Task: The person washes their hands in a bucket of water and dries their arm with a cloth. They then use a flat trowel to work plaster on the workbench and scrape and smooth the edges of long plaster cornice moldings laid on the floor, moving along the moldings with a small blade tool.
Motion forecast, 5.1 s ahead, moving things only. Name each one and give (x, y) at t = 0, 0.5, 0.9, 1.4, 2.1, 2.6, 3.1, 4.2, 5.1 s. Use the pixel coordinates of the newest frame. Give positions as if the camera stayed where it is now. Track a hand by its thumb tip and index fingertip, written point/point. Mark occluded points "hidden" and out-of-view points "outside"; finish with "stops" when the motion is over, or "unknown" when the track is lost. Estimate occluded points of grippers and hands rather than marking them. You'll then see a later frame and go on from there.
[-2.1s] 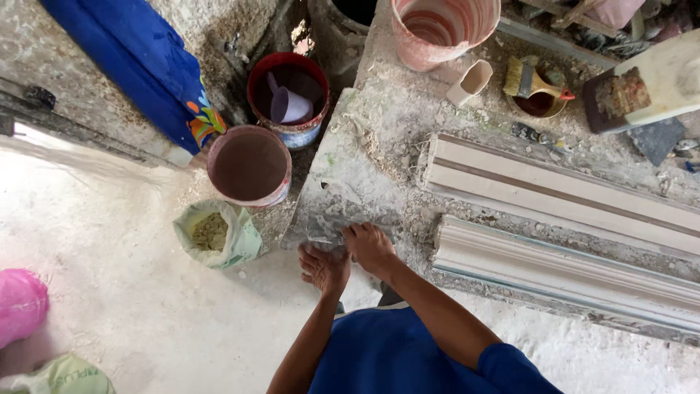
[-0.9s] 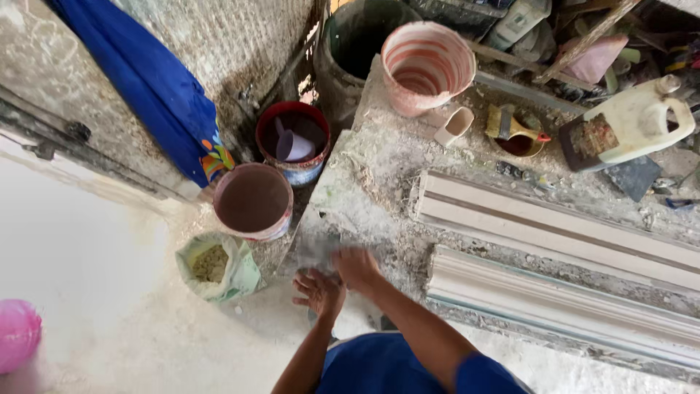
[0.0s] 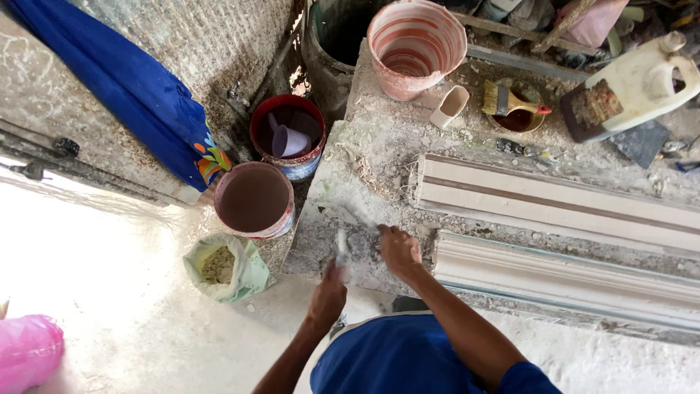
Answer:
wide rectangular metal scraper: (366, 222) (350, 260) (355, 239) (352, 278) (365, 247) (373, 243) (356, 255) (372, 248) (356, 229)
narrow dark notched scraper: (341, 250) (349, 277) (352, 278) (353, 257) (347, 267) (350, 259) (348, 263) (348, 259) (280, 271)
left hand: (342, 283)/(343, 269) (351, 274)/(350, 277) (353, 275)/(350, 278) (348, 272)/(349, 272) (344, 283)/(337, 284) (342, 282)/(337, 281) (341, 282)/(338, 276) (336, 280)/(335, 271) (276, 294)/(272, 300)
right hand: (382, 246)/(381, 235) (365, 273)/(362, 262) (359, 269)/(359, 264) (362, 267)/(363, 261) (376, 261)/(373, 255) (381, 262)/(382, 259) (374, 275)/(371, 271) (371, 269)/(372, 260) (358, 238)/(360, 228)

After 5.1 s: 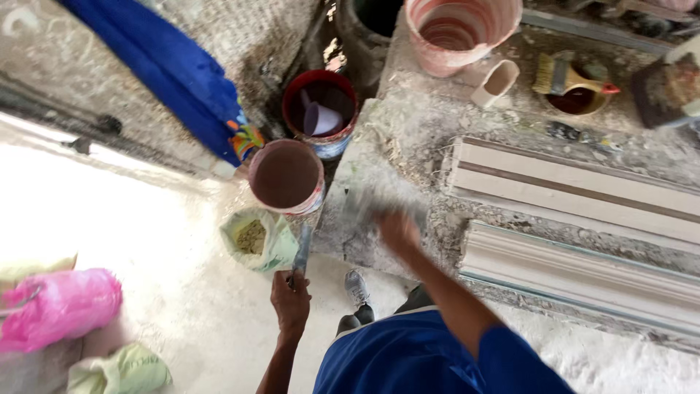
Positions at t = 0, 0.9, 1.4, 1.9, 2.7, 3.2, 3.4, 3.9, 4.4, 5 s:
wide rectangular metal scraper: (383, 211) (312, 175) (400, 143) (391, 233) (382, 226) (402, 225) (385, 226) (395, 241) (411, 232) (412, 214)
narrow dark notched scraper: (302, 252) (277, 282) (328, 258) (373, 245) (371, 244) (378, 245) (368, 240) (367, 241) (375, 235) (383, 233)
left hand: (299, 271)/(296, 276) (278, 304)/(278, 309) (310, 270)/(314, 270) (360, 239)/(348, 226) (358, 239)/(335, 217) (360, 252)/(355, 232) (359, 243)/(359, 239) (357, 247)/(359, 244) (358, 245)/(352, 246) (363, 246)/(362, 245)
right hand: (384, 221)/(388, 210) (332, 196)/(335, 189) (395, 167)/(386, 150) (404, 242)/(397, 224) (395, 245)/(383, 229) (409, 237)/(412, 222) (405, 241)/(409, 226) (399, 240)/(407, 223) (413, 233)/(425, 211) (420, 234)/(424, 215)

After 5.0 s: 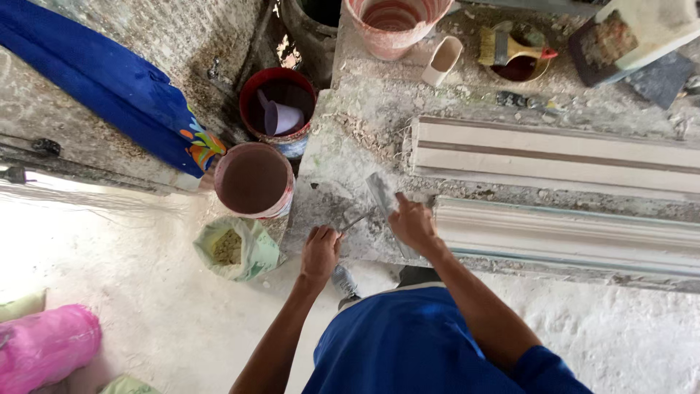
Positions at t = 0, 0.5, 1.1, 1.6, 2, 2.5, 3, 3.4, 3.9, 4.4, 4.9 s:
wide rectangular metal scraper: (383, 199) (390, 197) (350, 224) (363, 231) (359, 104) (331, 156) (346, 183) (369, 68) (327, 161) (302, 186) (340, 166)
narrow dark notched scraper: (355, 222) (360, 218) (337, 240) (289, 253) (278, 287) (265, 279) (243, 236) (238, 188) (229, 214) (223, 223) (249, 213)
left hand: (339, 238)/(337, 237) (339, 240)/(339, 237) (329, 234)/(323, 242) (277, 267)/(280, 271) (266, 312)/(272, 319) (249, 307)/(257, 314) (224, 254)/(231, 267) (217, 211)/(224, 218) (210, 236)/(218, 246) (205, 245)/(215, 253) (225, 233)/(233, 241)
right hand: (392, 217)/(395, 198) (395, 217)/(399, 200) (379, 238)/(372, 220) (368, 235)/(357, 216) (358, 141)/(353, 127) (327, 173)/(325, 153) (361, 186)/(353, 174) (385, 117)/(380, 106) (337, 159)/(347, 146) (317, 207)/(300, 181) (341, 180)/(334, 156)

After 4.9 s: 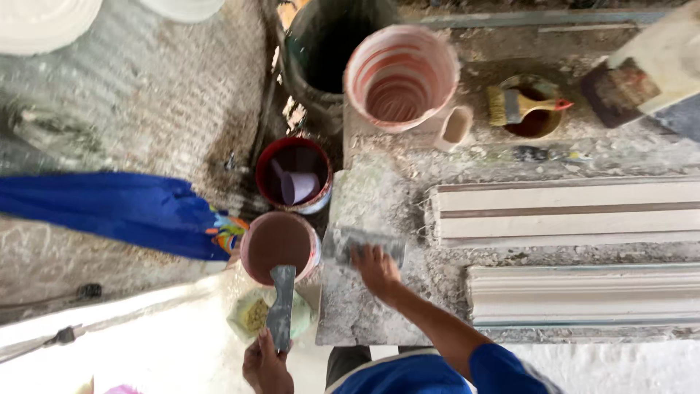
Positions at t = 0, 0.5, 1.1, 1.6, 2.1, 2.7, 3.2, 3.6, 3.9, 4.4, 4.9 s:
wide rectangular metal scraper: (364, 247) (371, 229) (432, 286) (565, 246) outside (697, 99) stops
narrow dark notched scraper: (281, 308) (284, 324) (368, 271) (460, 259) (608, 238) (644, 200) (595, 148) (594, 130) stops
left hand: (260, 331)/(268, 334) (257, 346)/(272, 346) (330, 277)/(335, 289) (417, 244)/(417, 258) (551, 231)/(544, 249) (595, 220)/(586, 224) (547, 251)/(544, 253) (507, 291)/(504, 293) (508, 275)/(503, 278) (525, 276)/(517, 281) (567, 262)/(554, 264)
right hand: (366, 252)/(355, 230) (371, 233)/(374, 213) (423, 304)/(432, 294) (569, 262)/(567, 252) (691, 158)/(688, 158) (648, 150)/(639, 160) (574, 169)/(572, 178) (608, 159)/(600, 163) (647, 161)/(640, 169) (649, 131)/(642, 147) (673, 170)/(668, 181)

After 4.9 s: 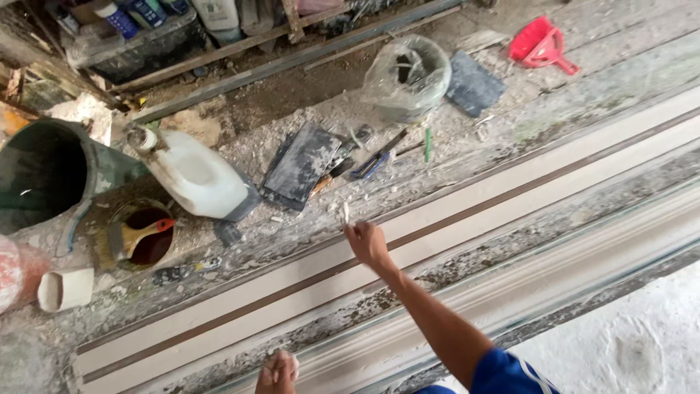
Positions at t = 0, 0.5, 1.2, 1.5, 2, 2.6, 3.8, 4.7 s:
small black and yellow blade tool: (186, 270) (186, 270) (186, 270) (186, 270) outside outside outside outside
left hand: (284, 344)/(284, 345) (254, 355)/(264, 356) outside outside outside outside outside outside
right hand: (337, 225)/(347, 231) (317, 300)/(322, 289) (229, 263)/(232, 250) (228, 267)/(231, 256) outside outside outside outside/(349, 393)

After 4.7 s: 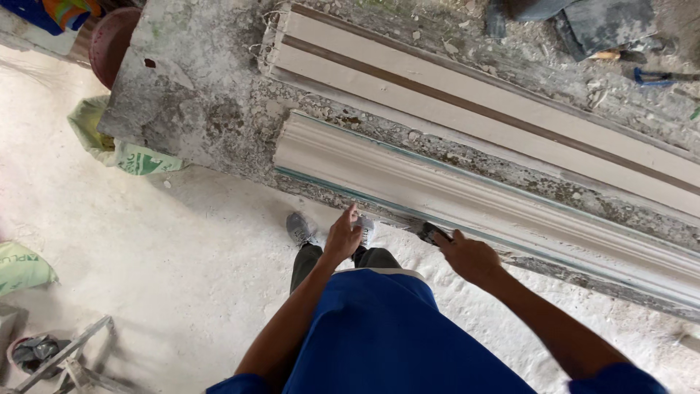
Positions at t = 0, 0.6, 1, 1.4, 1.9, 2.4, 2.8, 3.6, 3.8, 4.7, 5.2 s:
small black and yellow blade tool: (434, 235) (380, 215) (339, 206) (420, 230) (333, 206) (373, 207) (420, 223) (320, 189) (285, 176) (316, 197) (292, 194)
left hand: (360, 224)/(352, 199) (357, 218)/(348, 201) (341, 214)/(329, 195) (327, 210)/(314, 193) (295, 201)/(287, 193) (331, 208)/(324, 194) (349, 218)/(350, 192) (276, 213)/(255, 185) (282, 218)/(263, 191) (273, 199)/(254, 176) (265, 193)/(246, 174)
right hand: (451, 256)/(444, 236) (407, 236)/(397, 221) (371, 224)/(360, 211) (412, 237)/(405, 217) (342, 213)/(344, 206) (383, 214)/(383, 221) (414, 226)/(414, 225) (312, 189)/(318, 190) (301, 181)/(308, 182) (319, 204)/(309, 185) (299, 207)/(284, 183)

